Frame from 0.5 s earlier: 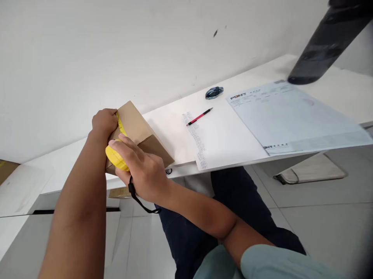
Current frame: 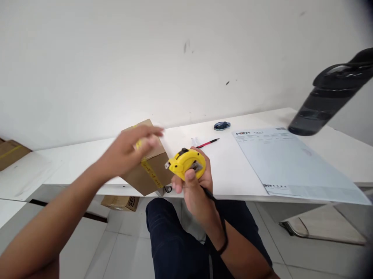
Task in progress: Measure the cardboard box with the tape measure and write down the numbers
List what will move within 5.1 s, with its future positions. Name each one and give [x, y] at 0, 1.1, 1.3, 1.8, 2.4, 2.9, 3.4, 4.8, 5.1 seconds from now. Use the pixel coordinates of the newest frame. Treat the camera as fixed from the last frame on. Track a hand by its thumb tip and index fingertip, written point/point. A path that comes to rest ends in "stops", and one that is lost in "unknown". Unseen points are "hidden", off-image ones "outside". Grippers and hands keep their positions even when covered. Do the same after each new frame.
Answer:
brown cardboard box with yellow tape: [146, 161] [147, 161] [147, 159] [140, 159] [120, 168] [119, 167] [114, 166] [156, 158] [156, 158]
yellow tape measure: [188, 164] [204, 169] [198, 166] [188, 162] [153, 162] [153, 161] [148, 158] [182, 126] [175, 128]
left hand: [155, 141]/[161, 131] [154, 131]/[158, 133] [155, 135]/[158, 136] [144, 143]/[149, 140] [127, 155]/[135, 150] [127, 160]/[135, 155] [120, 163]/[127, 154] [125, 169]/[132, 157] [125, 168]/[132, 156]
right hand: [184, 168]/[189, 150] [201, 170]/[207, 163] [194, 170]/[199, 162] [186, 166]/[190, 156] [150, 167]/[154, 161] [151, 166]/[154, 158] [150, 162]/[151, 155] [181, 132]/[180, 124] [175, 133]/[174, 127]

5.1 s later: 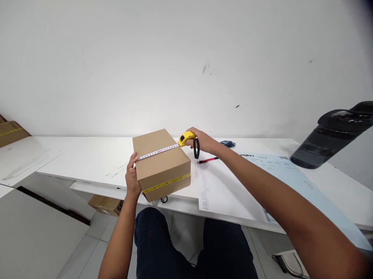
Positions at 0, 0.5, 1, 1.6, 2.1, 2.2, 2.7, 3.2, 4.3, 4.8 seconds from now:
brown cardboard box with yellow tape: [161, 164] [161, 165] [163, 168] [159, 157] stops
yellow tape measure: [186, 139] [178, 137] [144, 153] [140, 155] [152, 164] [154, 166] [153, 156] stops
red and black pen: [208, 160] [208, 160] [208, 160] [208, 160] [208, 160] [208, 160] [221, 150] [220, 158] stops
left hand: [131, 169]/[139, 158] [132, 168]/[138, 158] [131, 174]/[137, 158] [141, 179]/[129, 157] unknown
right hand: [185, 143]/[185, 137] [178, 147]/[178, 136] [142, 159]/[144, 151] [138, 161]/[144, 153] [203, 189]/[191, 174] [216, 160]/[208, 153] [214, 148]/[213, 148] [206, 156]/[213, 164] [207, 158]/[214, 165] [208, 157]/[215, 164]

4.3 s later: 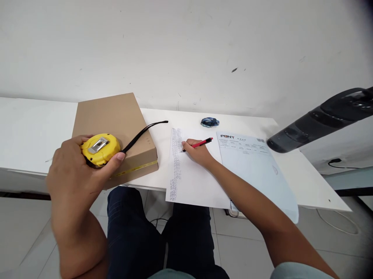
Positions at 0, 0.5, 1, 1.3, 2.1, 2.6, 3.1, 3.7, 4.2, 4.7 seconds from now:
yellow tape measure: [100, 149] [100, 149] [100, 149] [100, 149] [101, 150] [107, 153] [104, 160] [126, 195] [168, 131] [164, 132]
red and black pen: [198, 144] [198, 144] [200, 144] [199, 143] [199, 144] [188, 150] [165, 175] stops
left hand: [121, 152]/[95, 141] [120, 152]/[95, 143] [119, 151]/[94, 141] [120, 152]/[96, 142] [118, 152]/[93, 145] [121, 162]/[97, 149] [89, 169]/[96, 149] [78, 220]/[97, 210] [33, 194]/[50, 179] [66, 189]/[71, 172]
right hand: [182, 142]/[189, 151] [183, 142]/[190, 151] [184, 141]/[188, 151] [184, 141]/[188, 151] [185, 140]/[188, 150] [190, 149]/[182, 141] [159, 157]/[158, 155] [102, 219]/[136, 157] [162, 136]/[170, 115] [159, 138]/[168, 118]

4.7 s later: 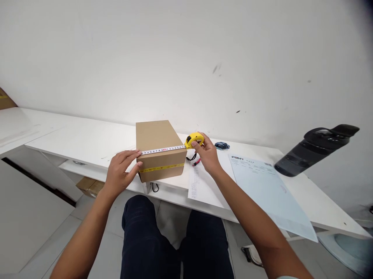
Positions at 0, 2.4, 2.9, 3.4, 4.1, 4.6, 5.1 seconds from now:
brown cardboard box with yellow tape: [160, 150] [160, 150] [160, 150] [160, 150] [160, 150] [150, 148] [144, 149]
yellow tape measure: [194, 140] hidden hidden [201, 156] [214, 171] [218, 180] [198, 176]

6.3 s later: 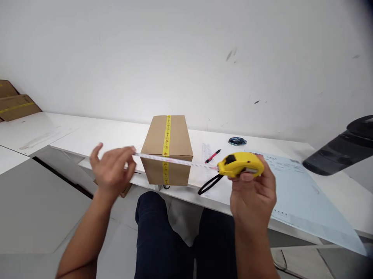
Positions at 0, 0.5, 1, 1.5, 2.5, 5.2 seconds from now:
brown cardboard box with yellow tape: [167, 150] [167, 150] [167, 150] [167, 150] [173, 139] [144, 139]
yellow tape measure: [241, 166] [213, 144] [205, 143] [206, 159] [209, 203] [244, 148]
red and black pen: [213, 157] [213, 157] [213, 157] [213, 157] [213, 157] [230, 153]
left hand: [132, 158]/[138, 150] [127, 154]/[131, 147] [145, 159]/[145, 148] [151, 162]/[154, 162] [182, 156]/[176, 135] [121, 141]/[122, 141]
right hand: [239, 175]/[255, 161] [214, 149]/[221, 135] [206, 148]/[212, 135] [207, 167]/[213, 147] [204, 207]/[204, 203] [218, 147]/[217, 154]

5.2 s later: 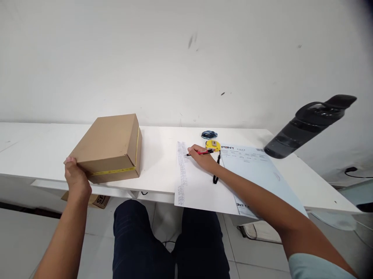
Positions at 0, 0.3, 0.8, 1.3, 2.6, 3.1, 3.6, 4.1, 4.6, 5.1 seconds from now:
brown cardboard box with yellow tape: [108, 149] [116, 144] [114, 143] [115, 142] [116, 142] [117, 141] [114, 144] [113, 147] [123, 154] [134, 171]
yellow tape measure: [213, 145] [213, 145] [213, 145] [213, 145] [213, 145] [213, 145] [213, 145] [210, 145] [204, 148] [204, 153]
red and black pen: [201, 153] [200, 154] [201, 153] [201, 152] [202, 152] [203, 152] [191, 158] [177, 159] stops
left hand: [70, 159]/[77, 157] [80, 156]/[83, 151] [80, 153]/[85, 149] [81, 152]/[89, 146] [80, 153]/[88, 146] [80, 153]/[90, 146] [81, 155]/[87, 150] [84, 154]/[89, 154] [98, 160]/[103, 163] [114, 177]/[106, 164]
right hand: [189, 148]/[190, 154] [189, 149]/[190, 159] [189, 152]/[194, 160] [190, 151]/[194, 160] [191, 150]/[195, 160] [193, 151]/[197, 160] [192, 155]/[185, 152] [206, 143]/[208, 138] [201, 151]/[206, 138] [201, 154]/[206, 145]

